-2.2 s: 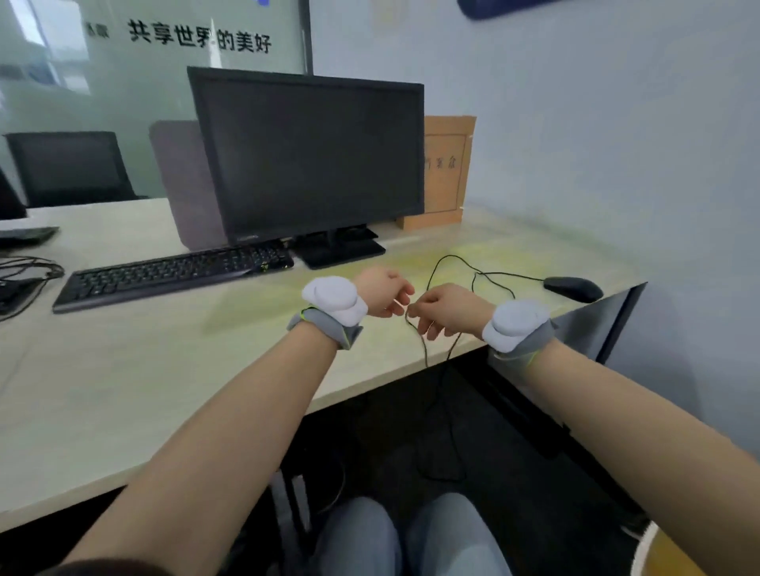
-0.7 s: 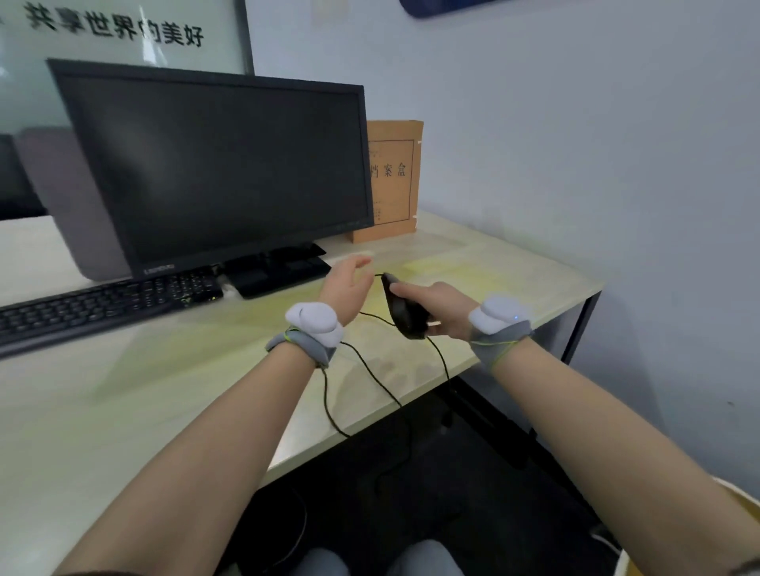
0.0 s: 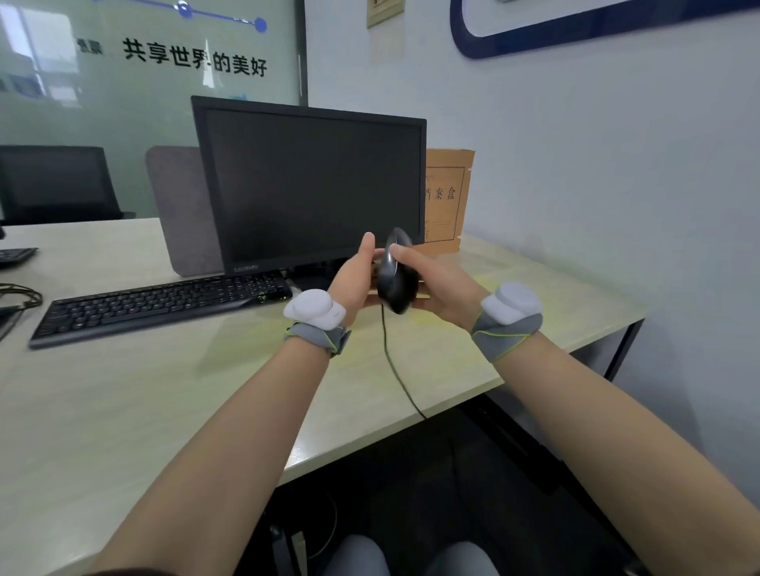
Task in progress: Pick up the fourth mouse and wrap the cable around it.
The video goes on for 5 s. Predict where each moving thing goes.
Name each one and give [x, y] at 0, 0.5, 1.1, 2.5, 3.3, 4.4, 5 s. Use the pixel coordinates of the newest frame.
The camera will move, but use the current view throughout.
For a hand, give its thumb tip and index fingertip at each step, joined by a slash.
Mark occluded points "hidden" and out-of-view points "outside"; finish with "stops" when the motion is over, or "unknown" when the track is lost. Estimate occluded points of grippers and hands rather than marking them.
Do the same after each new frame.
black wired mouse with red scroll wheel: [397, 273] [438, 260] [375, 226] [399, 307] [382, 271] [387, 272] [425, 328]
left hand: [371, 234]/[402, 256] [425, 276]/[417, 275] [361, 239]/[363, 240] [384, 287]/[388, 273] [359, 265]/[359, 261] [360, 273]/[364, 270] [390, 305]/[405, 292]
right hand: [389, 250]/[389, 259] [427, 234]/[451, 250] [360, 347]/[358, 357] [405, 271]/[400, 278] [382, 308]/[377, 318] [382, 324]/[372, 330] [410, 274]/[411, 274]

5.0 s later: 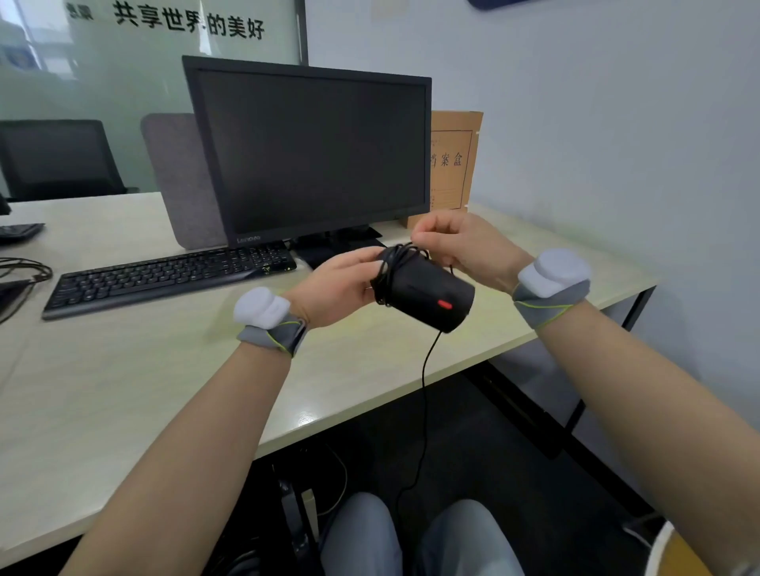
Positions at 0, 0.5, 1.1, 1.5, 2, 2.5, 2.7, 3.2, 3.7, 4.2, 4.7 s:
black wired mouse with red scroll wheel: [424, 290] [394, 245] [419, 284] [432, 235] [412, 283] [411, 216] [393, 256] [438, 287] [405, 210] [399, 262] [439, 272]
left hand: [391, 270]/[407, 257] [369, 244]/[368, 240] [390, 271]/[395, 260] [385, 238]/[405, 230] [388, 269]/[395, 261] [371, 230]/[393, 231] [367, 256]/[369, 256] [400, 270]/[419, 265] [367, 227]/[383, 230] [383, 253]/[380, 243] [396, 256]/[419, 253]
right hand: [411, 238]/[411, 238] [389, 291]/[387, 298] [414, 228]/[410, 246] [428, 258]/[425, 262] [418, 240]/[418, 255] [409, 287]/[395, 286] [405, 284]/[402, 295] [419, 226]/[423, 232] [396, 271]/[384, 286] [418, 277]/[418, 289] [431, 244]/[422, 239]

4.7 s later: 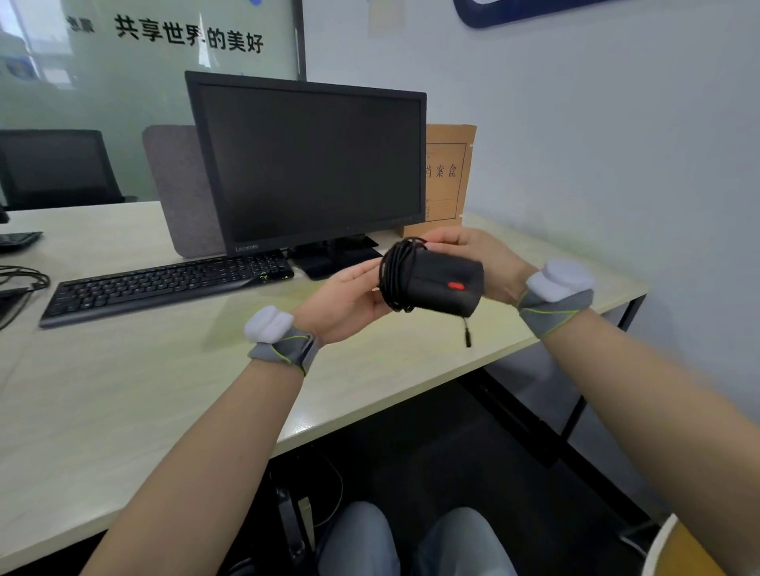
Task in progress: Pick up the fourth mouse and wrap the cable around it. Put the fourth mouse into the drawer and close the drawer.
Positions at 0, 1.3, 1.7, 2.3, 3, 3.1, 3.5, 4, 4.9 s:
black wired mouse with red scroll wheel: [433, 280] [345, 346] [187, 540] outside outside outside outside outside hidden
left hand: [392, 265]/[414, 262] [323, 307]/[329, 305] [179, 469]/[188, 487] outside outside outside outside outside outside
right hand: [426, 254]/[417, 249] [335, 321]/[336, 315] [180, 494]/[189, 476] outside outside outside outside outside outside/[216, 575]

